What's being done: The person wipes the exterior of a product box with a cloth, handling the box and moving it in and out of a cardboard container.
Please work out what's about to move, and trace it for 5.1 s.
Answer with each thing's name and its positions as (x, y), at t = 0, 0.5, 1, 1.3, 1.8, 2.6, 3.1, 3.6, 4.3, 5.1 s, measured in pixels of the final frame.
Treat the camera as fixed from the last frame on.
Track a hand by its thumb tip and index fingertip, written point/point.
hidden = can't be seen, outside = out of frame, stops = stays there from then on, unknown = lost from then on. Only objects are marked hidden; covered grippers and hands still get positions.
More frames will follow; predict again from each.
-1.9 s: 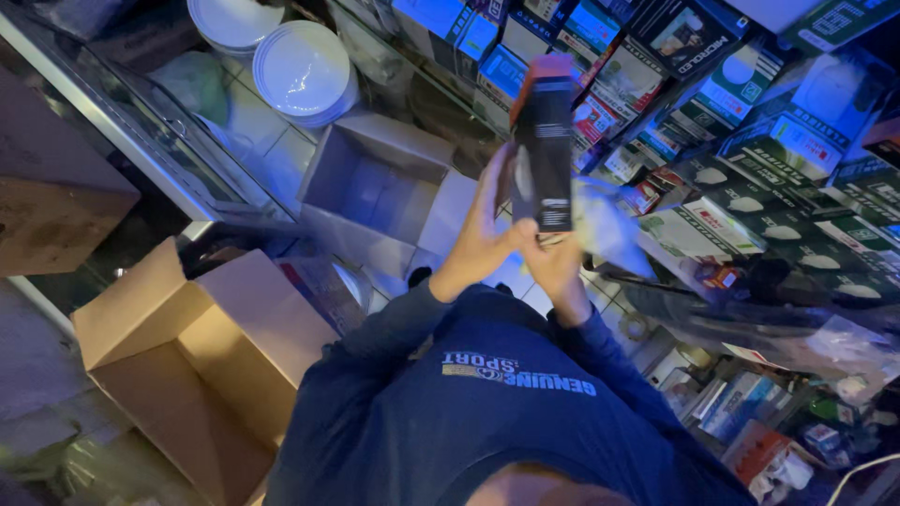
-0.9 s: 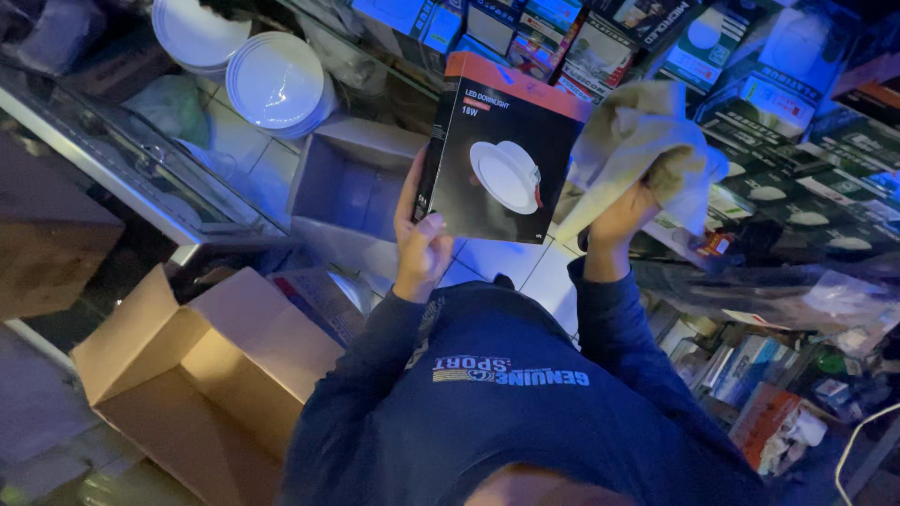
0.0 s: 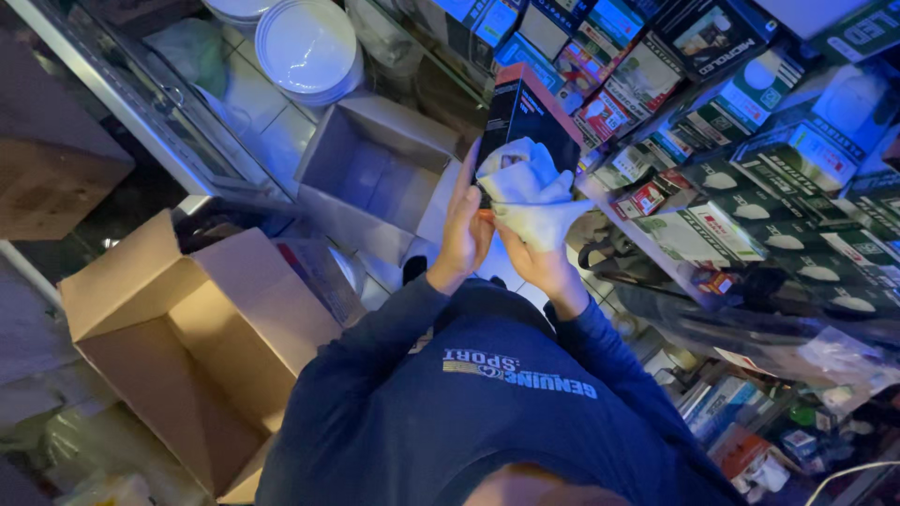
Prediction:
black and orange LED downlight box: (529, 141) (529, 154) (539, 191) (536, 195) (521, 164) (512, 155) (530, 156) (540, 141) (502, 171) (503, 247)
pale yellow cloth: (532, 194) (524, 208) (531, 187) (653, 119) (615, 167) (583, 183) (615, 188) (583, 224) (633, 253) (582, 337)
left hand: (472, 188)/(481, 142) (479, 196)/(482, 152) (506, 232)/(508, 186) (482, 236)/(486, 182) (442, 211)/(452, 160) (423, 187)/(450, 137) (423, 188)/(450, 147) (420, 181)/(466, 145) (450, 167)/(478, 163) (449, 234)/(473, 228)
right hand: (497, 216)/(494, 203) (507, 260)/(508, 204) (544, 172)/(557, 134) (676, 135)/(691, 106) (638, 157)/(642, 136) (569, 221)/(567, 200) (622, 213)/(623, 182) (581, 229)/(601, 204) (662, 280)/(655, 240) (584, 354)/(581, 325)

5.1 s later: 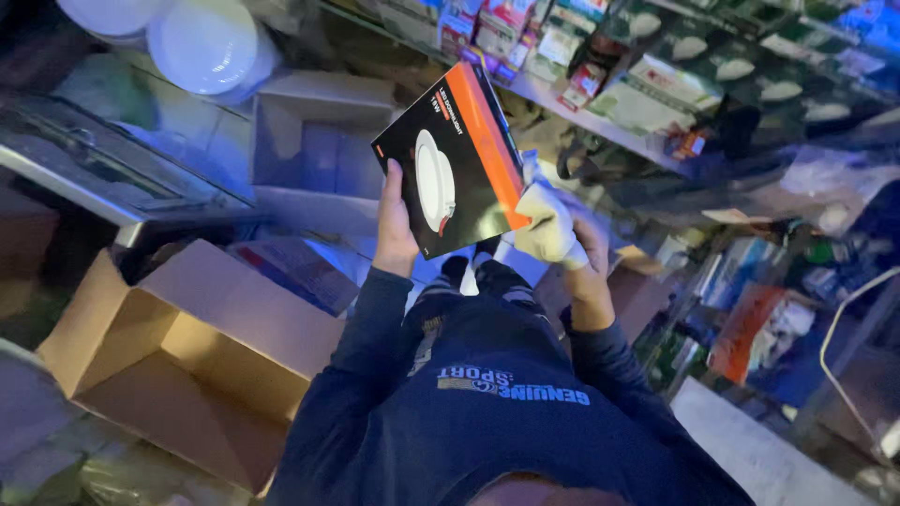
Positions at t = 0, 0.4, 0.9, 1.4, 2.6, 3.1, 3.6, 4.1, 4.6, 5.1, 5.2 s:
black and orange LED downlight box: (453, 159) (486, 206) (539, 264) (589, 351) (629, 388) (587, 355) (604, 308) (613, 306) (617, 280) (548, 181) (542, 172)
pale yellow cloth: (548, 222) (572, 269) (634, 339) (685, 430) (730, 451) (700, 390) (677, 335) (683, 308) (671, 287) (594, 220) (618, 200)
left hand: (391, 163)/(417, 150) (424, 203)/(446, 191) (479, 258)/(489, 240) (534, 345)/(547, 327) (587, 367)/(592, 355) (542, 347)/(547, 332) (550, 291)/(553, 273) (580, 312)/(567, 267) (577, 364)/(559, 290) (560, 250)/(544, 233) (548, 250)/(521, 221)
right hand: (553, 238)/(546, 212) (566, 285)/(574, 261) (626, 345)/(645, 332) (693, 441)/(705, 428) (752, 457)/(748, 438) (720, 396)/(719, 384) (680, 353)/(687, 321) (677, 312)/(685, 283) (677, 278)/(669, 241) (608, 209)/(603, 186) (625, 197)/(626, 170)

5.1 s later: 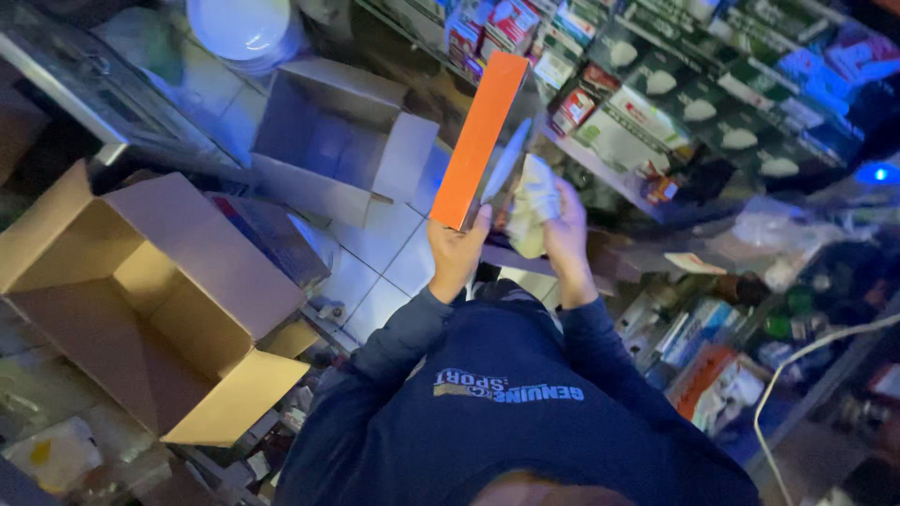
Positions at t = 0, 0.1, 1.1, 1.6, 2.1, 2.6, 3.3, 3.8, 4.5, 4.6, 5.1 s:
black and orange LED downlight box: (485, 143) (474, 124) (391, 37) (561, 57) (625, 121) (771, 107) (866, 47) (899, 10) outside outside outside
pale yellow cloth: (532, 204) (555, 185) (480, 112) (596, 175) (648, 216) (714, 207) (705, 171) (716, 143) (733, 104) (733, 106) (786, 116)
left hand: (486, 214)/(476, 196) (470, 204)/(449, 170) (273, 8)/outside (431, 85)/outside (530, 167)/(557, 53) (691, 201)/(756, 101) (842, 108)/outside (898, 51)/outside outside outside outside
right hand: (545, 193)/(546, 173) (559, 181)/(566, 159) (480, 98)/(478, 87) (612, 161)/(637, 141) (661, 212)/(662, 190) (705, 212)/(704, 178) (758, 153)/(753, 118) (760, 138)/(764, 109) (753, 94)/(761, 84) (757, 96)/(762, 84) (804, 107)/(846, 88)

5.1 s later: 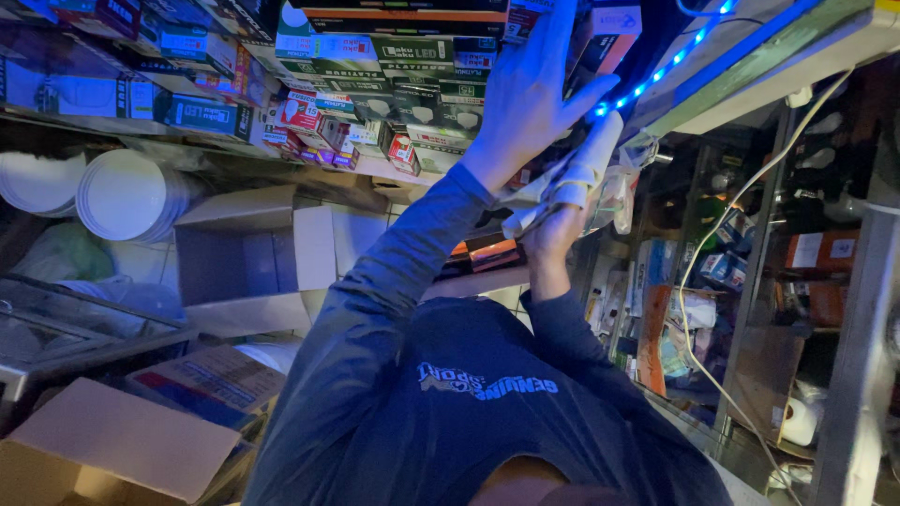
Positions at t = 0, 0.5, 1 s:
black and orange LED downlight box: (605, 39) (595, 115) hidden
pale yellow cloth: (574, 176) (589, 248) (449, 358)
left hand: (613, 84)/outside (543, 263)/(522, 208) (457, 365)/(460, 357)
right hand: (578, 169)/(609, 129) (577, 264)/(570, 239) (465, 409)/(469, 365)

